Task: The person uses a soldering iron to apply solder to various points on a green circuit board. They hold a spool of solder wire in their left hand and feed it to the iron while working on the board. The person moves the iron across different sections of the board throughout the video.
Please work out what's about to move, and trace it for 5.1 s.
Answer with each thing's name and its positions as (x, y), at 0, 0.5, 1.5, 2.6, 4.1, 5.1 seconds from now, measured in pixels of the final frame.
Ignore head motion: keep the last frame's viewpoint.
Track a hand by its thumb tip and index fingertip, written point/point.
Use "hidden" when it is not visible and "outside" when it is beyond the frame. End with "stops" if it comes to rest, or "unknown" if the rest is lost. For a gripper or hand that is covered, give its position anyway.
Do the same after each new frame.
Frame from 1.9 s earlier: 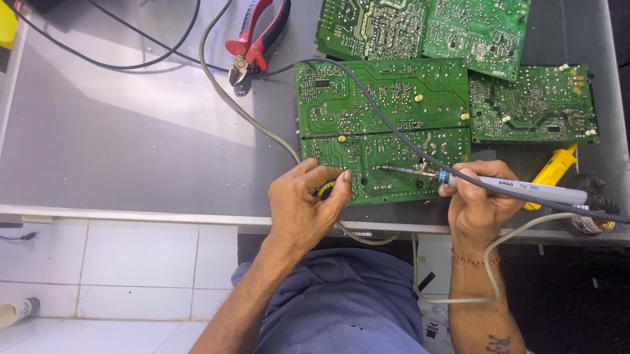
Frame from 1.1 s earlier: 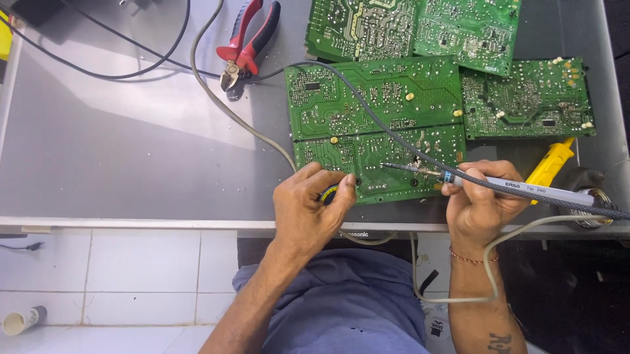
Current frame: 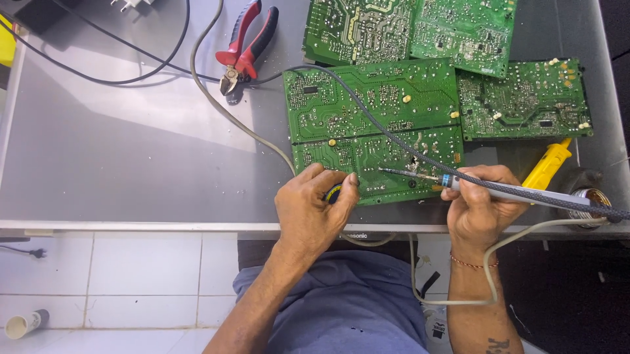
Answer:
yellow spool of solder wire: (334, 193) (333, 193) (334, 194) (335, 194) (342, 181) (344, 183)
left hand: (351, 176)/(349, 183) (351, 176)/(349, 185) (353, 177)/(351, 184) (353, 177)/(351, 186) (362, 165)/(357, 175) (365, 167)/(359, 173)

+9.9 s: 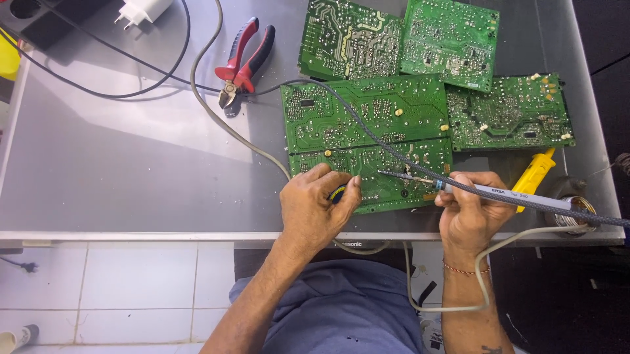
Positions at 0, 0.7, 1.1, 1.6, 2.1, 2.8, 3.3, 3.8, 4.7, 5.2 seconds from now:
yellow spool of solder wire: (338, 194) (331, 191) (327, 191) (327, 185) (330, 178) stops
left hand: (356, 178)/(353, 184) (352, 175)/(350, 183) (349, 175)/(349, 183) (350, 170)/(349, 177) (350, 164)/(347, 170) stops
right hand: (458, 177)/(457, 180) (463, 183)/(463, 179) (468, 176)/(470, 176) (456, 164)/(453, 168) stops

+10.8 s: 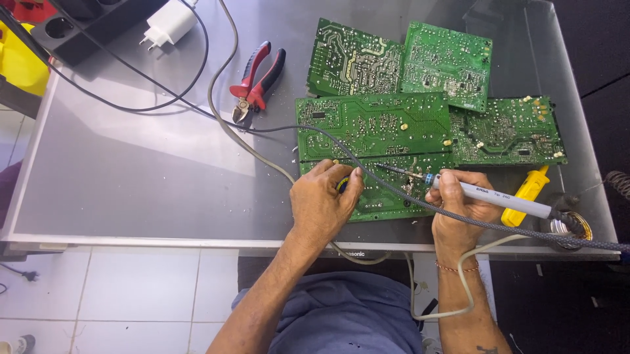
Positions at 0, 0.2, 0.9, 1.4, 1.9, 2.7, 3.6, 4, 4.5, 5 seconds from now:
grey soldering iron: (479, 193) (480, 193) (492, 187) (494, 188) (486, 189) (479, 187) (483, 188) stops
right hand: (445, 174)/(446, 172) (447, 173)/(446, 172) (456, 167)/(459, 176) (464, 171)/(463, 175) (454, 168)/(452, 172) (445, 166)/(445, 170) (450, 167)/(448, 171) stops

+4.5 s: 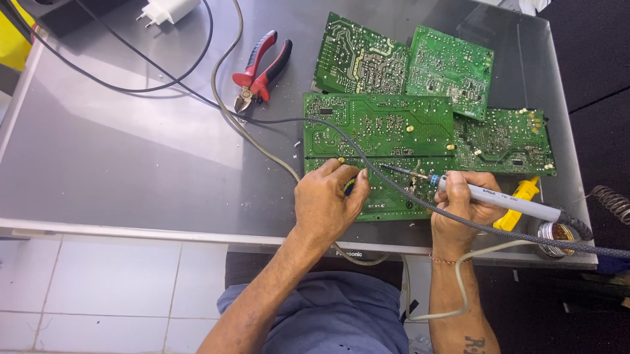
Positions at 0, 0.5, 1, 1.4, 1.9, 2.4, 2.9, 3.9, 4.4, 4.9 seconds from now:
grey soldering iron: (485, 195) (486, 195) (486, 195) (486, 195) (485, 195) (485, 195) (494, 196) (471, 208) (464, 221) (462, 214)
yellow spool of solder wire: (348, 187) (349, 187) (349, 186) (349, 186) (349, 187) (349, 187) (347, 190) (288, 210) stops
left hand: (364, 175)/(361, 178) (364, 175)/(361, 178) (365, 175)/(362, 178) (364, 175)/(361, 178) (364, 176)/(361, 179) (364, 175)/(361, 178) (366, 176)/(365, 179) (311, 194)/(313, 204) stops
right hand: (454, 173)/(452, 178) (456, 174)/(454, 178) (453, 173)/(452, 177) (455, 174)/(453, 177) (455, 172)/(453, 176) (453, 173)/(452, 177) (466, 173)/(463, 175) (443, 192)/(441, 194) (431, 206)/(433, 207) (434, 202)/(428, 201)

